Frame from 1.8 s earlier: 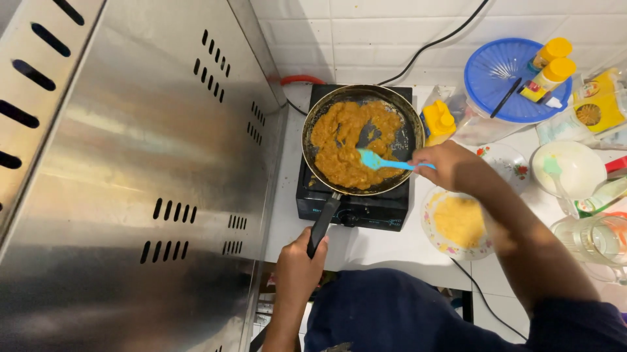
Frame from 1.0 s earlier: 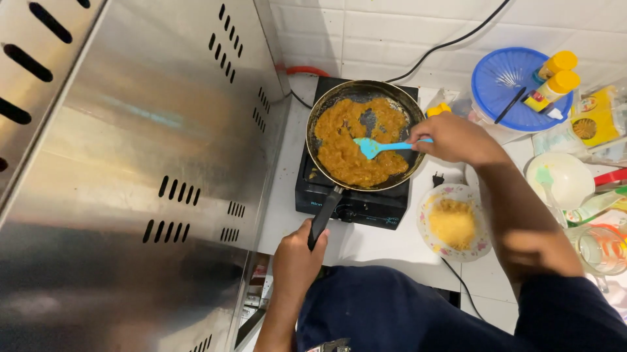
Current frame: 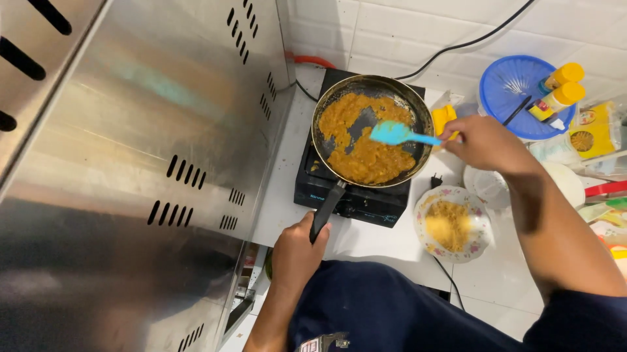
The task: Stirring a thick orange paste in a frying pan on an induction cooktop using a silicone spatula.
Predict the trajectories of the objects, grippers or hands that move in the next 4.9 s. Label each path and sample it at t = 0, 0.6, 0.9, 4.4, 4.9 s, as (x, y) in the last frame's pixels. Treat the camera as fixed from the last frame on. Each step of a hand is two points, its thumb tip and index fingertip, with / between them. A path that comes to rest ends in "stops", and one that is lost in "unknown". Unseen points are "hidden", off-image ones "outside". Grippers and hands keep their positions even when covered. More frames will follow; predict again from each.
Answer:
turquoise silicone spatula: (409, 136) (385, 146) (371, 133) (386, 125) (364, 122)
right hand: (447, 144)/(442, 144) (418, 150)/(413, 152) (400, 145)/(400, 143) (425, 153)/(412, 136) (404, 153)/(390, 140)

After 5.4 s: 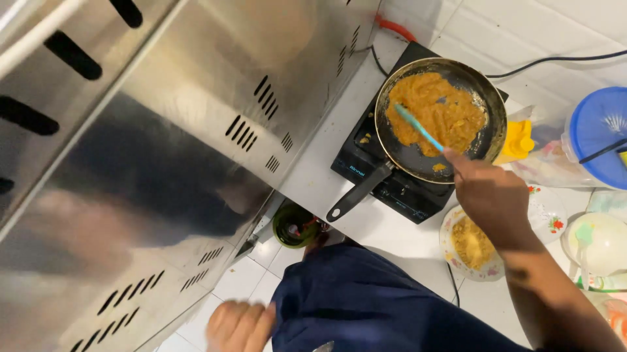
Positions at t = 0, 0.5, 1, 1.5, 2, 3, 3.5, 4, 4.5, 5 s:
turquoise silicone spatula: (420, 128) (436, 131) (441, 155) (440, 172) (462, 163) (448, 161) (465, 145) (473, 135) (504, 114) (463, 160)
right hand: (463, 161)/(449, 148) (466, 167)/(460, 150) (463, 186)/(456, 170) (477, 203)/(466, 193) (500, 208)/(487, 193) (482, 193)/(471, 175) (497, 184)/(490, 164) (513, 166)/(496, 146) (564, 138)/(526, 117) (527, 185)/(495, 165)

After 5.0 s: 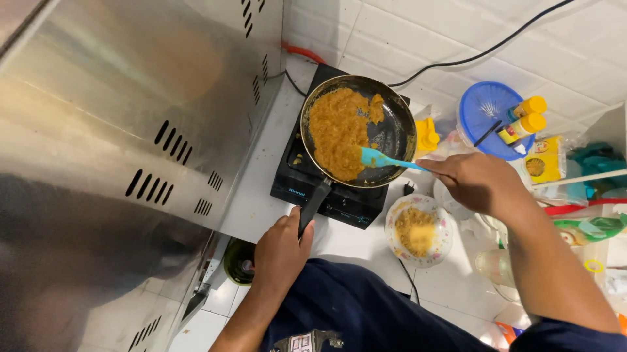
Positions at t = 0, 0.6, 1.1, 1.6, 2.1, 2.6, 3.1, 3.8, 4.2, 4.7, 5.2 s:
turquoise silicone spatula: (391, 161) (375, 153) (390, 116) (365, 141) (386, 107) (346, 129) (402, 110) (372, 146) (366, 146) (358, 143) (368, 136)
right hand: (447, 174)/(418, 161) (413, 188)/(400, 171) (402, 150)/(400, 134) (431, 164)/(397, 152) (410, 128)/(400, 118) (399, 136)/(378, 130) (435, 132)/(419, 124) (415, 186)/(397, 169) (394, 174)/(383, 164) (388, 171)/(381, 165) (404, 175)/(393, 160)

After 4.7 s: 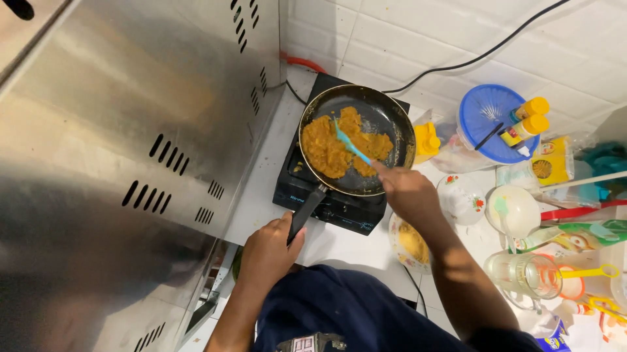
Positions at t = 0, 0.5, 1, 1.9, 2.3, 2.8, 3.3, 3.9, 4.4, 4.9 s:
turquoise silicone spatula: (354, 149) (362, 142) (387, 142) (380, 142) (352, 135) (374, 147) (348, 143) (369, 173) (408, 140) (437, 139)
right hand: (384, 176)/(377, 170) (399, 179)/(388, 165) (424, 174)/(415, 162) (419, 165)/(411, 159) (380, 147)/(367, 139) (423, 174)/(402, 164) (375, 167)/(369, 161) (409, 177)/(395, 170) (442, 159)/(430, 149) (480, 177)/(472, 158)

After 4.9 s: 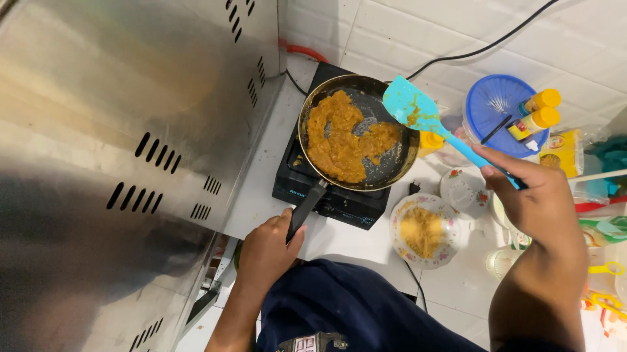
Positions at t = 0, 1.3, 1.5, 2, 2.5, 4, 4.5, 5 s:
turquoise silicone spatula: (443, 132) (463, 171) (483, 140) (394, 154) (377, 139) (382, 120) (357, 126) (370, 121)
right hand: (487, 173)/(479, 152) (499, 204)/(516, 195) (506, 185)/(509, 168) (424, 175)/(417, 175) (417, 176)/(402, 161) (408, 153)/(402, 147) (386, 150)/(378, 145) (401, 147)/(392, 140)

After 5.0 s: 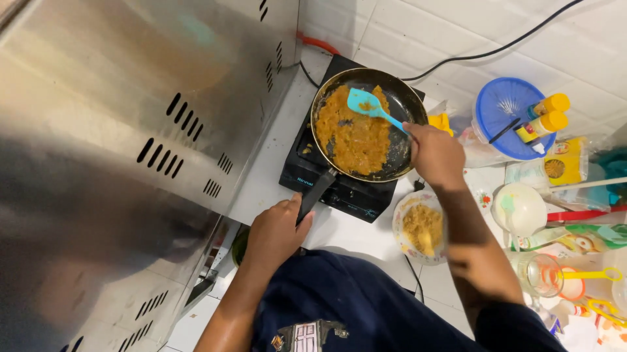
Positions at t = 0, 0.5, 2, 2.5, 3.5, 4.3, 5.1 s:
turquoise silicone spatula: (383, 114) (395, 124) (417, 143) (429, 147) (451, 136) (406, 159) (377, 102)
black frying pan with orange paste: (369, 125) (371, 125) (375, 124) (382, 111) (369, 113) stops
left hand: (312, 212)/(299, 198) (314, 212)/(300, 198) (293, 213)/(302, 207) (324, 199)/(330, 199) (207, 263)/(235, 250) (290, 216)/(306, 215) (318, 212)/(325, 222)
right hand: (412, 142)/(403, 135) (429, 150)/(421, 144) (443, 188)/(438, 165) (446, 191)/(446, 174) (461, 182)/(464, 165) (444, 160)/(435, 160) (408, 139)/(398, 128)

